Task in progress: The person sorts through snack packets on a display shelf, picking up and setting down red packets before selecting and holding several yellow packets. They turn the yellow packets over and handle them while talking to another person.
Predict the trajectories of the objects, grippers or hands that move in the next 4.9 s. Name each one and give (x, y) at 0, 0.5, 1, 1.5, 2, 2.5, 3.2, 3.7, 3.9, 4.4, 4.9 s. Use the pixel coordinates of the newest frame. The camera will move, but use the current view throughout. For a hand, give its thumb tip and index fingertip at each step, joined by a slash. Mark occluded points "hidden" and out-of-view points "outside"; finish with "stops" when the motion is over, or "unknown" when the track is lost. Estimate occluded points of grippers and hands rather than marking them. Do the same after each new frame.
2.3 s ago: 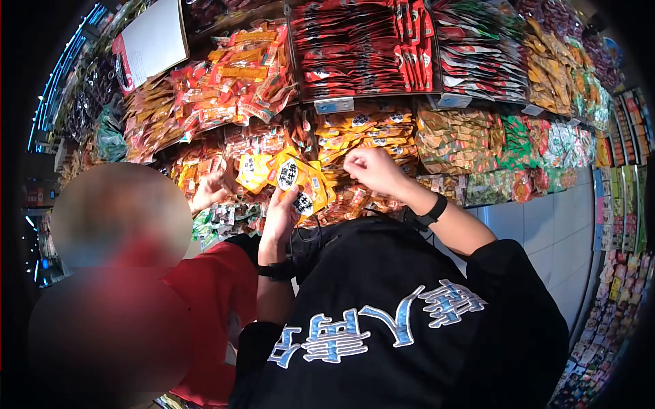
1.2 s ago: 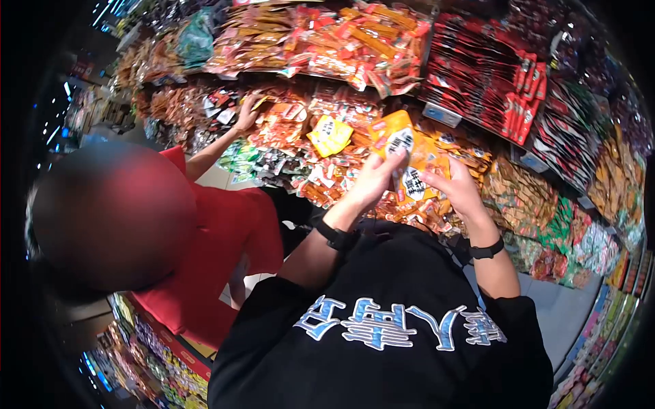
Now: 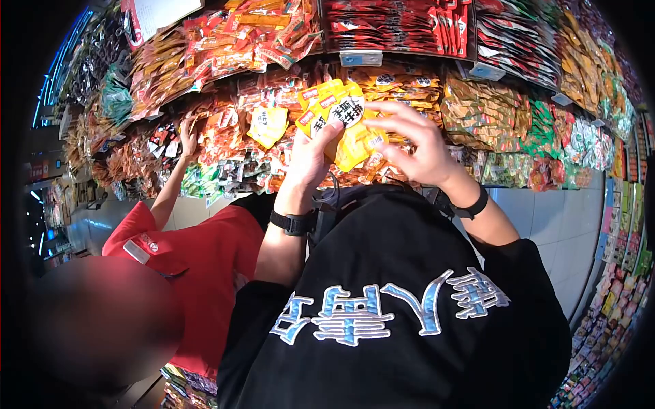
bunch of yellow snack packets: (342, 121) (343, 128) (322, 146) (314, 154) (336, 192) (329, 210) (308, 221) (261, 213) (259, 216) (294, 211) (328, 166)
left hand: (339, 123)/(339, 103) (338, 131)/(336, 109) (315, 148)/(310, 132) (308, 156)/(301, 143) (329, 206)/(337, 173) (328, 228)/(336, 192) (309, 235)/(314, 202) (260, 221)/(254, 194) (254, 220)/(245, 192) (289, 214)/(286, 181) (300, 174)/(308, 152)
right hand: (379, 148)/(369, 123) (422, 105)/(418, 113) (417, 163)/(423, 165) (424, 153)/(426, 157) (363, 130)/(361, 136) (264, 128)/(264, 133) (247, 127)/(246, 131) (245, 123)/(245, 129) (263, 144)/(269, 163) (305, 205)/(300, 198) (360, 143)/(353, 133)

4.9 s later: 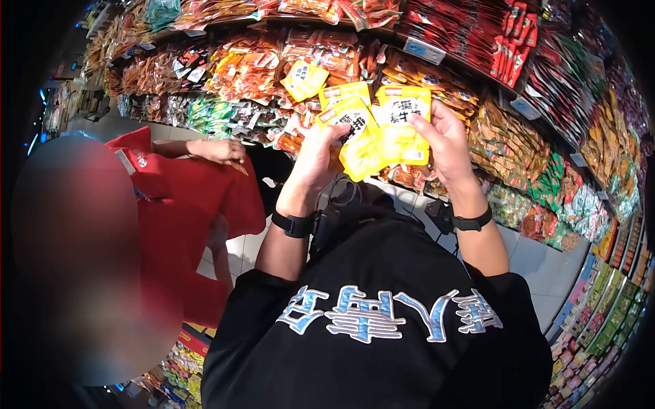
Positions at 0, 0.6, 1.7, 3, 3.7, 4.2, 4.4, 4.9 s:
bunch of yellow snack packets: (375, 127) (347, 67) (398, 55) (380, 55) (361, 57) (310, 82) (306, 73) (311, 62)
left hand: (346, 123)/(358, 108) (352, 83)/(353, 66) (373, 94)/(379, 68) (351, 74)/(353, 62) (347, 50)/(353, 50) (305, 81)/(301, 80) (295, 65)/(292, 71) (307, 75)/(285, 78)
right hand: (412, 117)/(408, 106) (396, 79)/(394, 66) (426, 62)/(419, 46) (413, 64)/(411, 47) (390, 64)/(390, 46) (372, 104)/(380, 80) (431, 118)/(434, 105) (440, 78)/(443, 74)

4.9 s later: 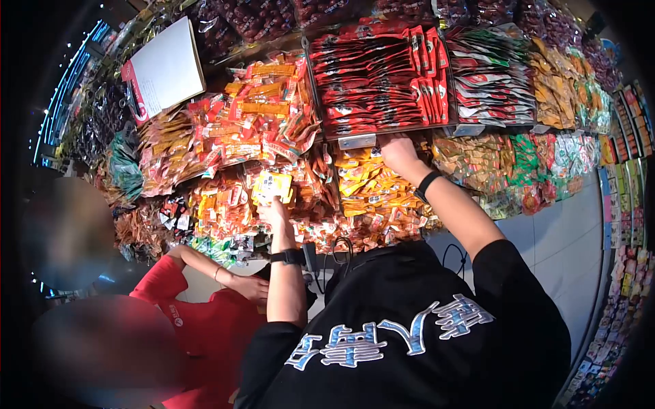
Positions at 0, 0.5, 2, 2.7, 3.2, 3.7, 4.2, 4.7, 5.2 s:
bunch of yellow snack packets: hidden hidden (368, 214) (347, 211) (346, 209) (353, 211) (353, 213) (352, 210) (347, 196)
left hand: (275, 197)/(259, 205) (309, 213)/(300, 207) (335, 215)/(366, 202) (336, 212)/(342, 194) (340, 213)/(340, 191) (342, 214)/(340, 199) (339, 212)/(341, 195) (335, 209)/(335, 191) (353, 208)/(342, 189)
right hand: (383, 148)/(384, 141) (385, 140)/(383, 136) (386, 217)/(381, 205) (377, 210)/(371, 217) (380, 198)/(376, 204) (373, 185)/(379, 186) (365, 189)/(360, 190) (367, 184)/(360, 178) (356, 178)/(351, 170)

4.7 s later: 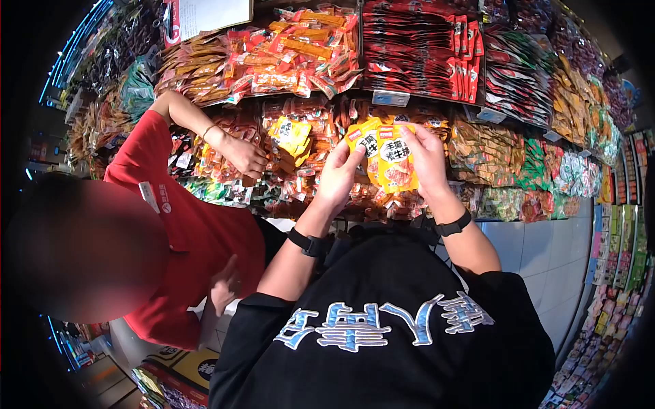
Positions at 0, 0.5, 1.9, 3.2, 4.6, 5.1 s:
bunch of yellow snack packets: (382, 153) (380, 138) (374, 156) (363, 144) (364, 137) (361, 138)
left hand: (366, 148)/(367, 132) (388, 147)/(375, 131) (370, 167)/(379, 147) (346, 148)/(355, 133) (355, 151)/(359, 132) (347, 144)/(361, 133)
right hand: (402, 130)/(394, 125) (392, 122)/(387, 115) (393, 124)/(390, 110) (401, 172)/(395, 140) (390, 143)/(384, 119) (382, 143)/(376, 131)

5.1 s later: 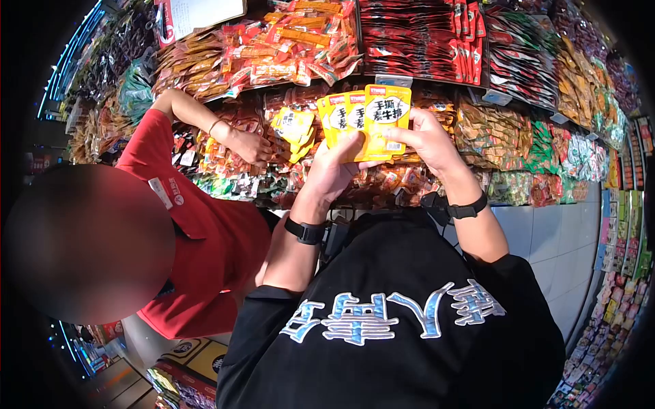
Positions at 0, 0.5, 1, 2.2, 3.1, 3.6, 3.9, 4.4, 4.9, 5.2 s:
bunch of yellow snack packets: (364, 123) (377, 113) (383, 112) (358, 139) (286, 119) (289, 123) stops
bunch of yellow snack packets: hidden hidden hidden hidden hidden hidden hidden hidden (396, 108) (405, 147)
left hand: (350, 130)/(364, 119) (348, 127)/(368, 116) (329, 116)/(368, 114) (362, 146)/(352, 131) (293, 112)/(289, 120) (317, 131)/(308, 126) (347, 137)/(350, 132) (354, 153)/(355, 148) (364, 145)/(369, 148) (391, 132)/(409, 135)
right hand: (387, 128)/(380, 116) (409, 110)/(403, 93) (409, 107)/(404, 87) (365, 142)/(365, 120) (436, 124)/(435, 109) (424, 116)/(426, 108) (390, 111)/(398, 98) (392, 95)/(392, 95) (422, 118)/(409, 105) (434, 165)/(420, 151)

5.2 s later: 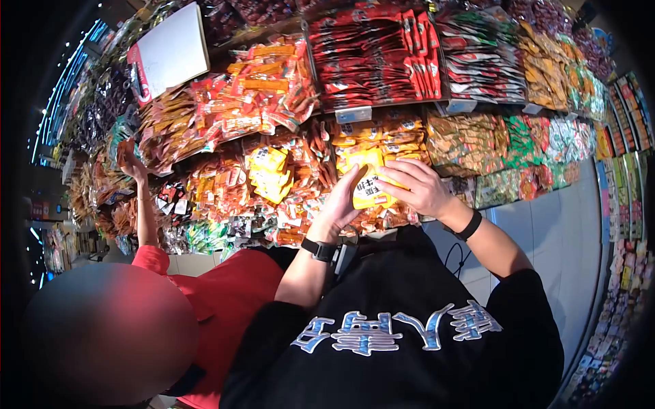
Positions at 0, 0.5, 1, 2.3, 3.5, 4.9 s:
bunch of yellow snack packets: (368, 179) (391, 166) (446, 160) (371, 145) (367, 122) (342, 124)
left hand: (354, 166)/(373, 165) (386, 164)/(375, 147) (433, 162)/(428, 144) (348, 154)/(355, 143) (358, 156)/(347, 141) (329, 145)/(319, 119)
right hand: (398, 192)/(382, 181) (410, 180)/(415, 140) (461, 161)/(455, 138) (380, 133)/(368, 127) (392, 98)/(375, 84) (354, 107)/(344, 95)

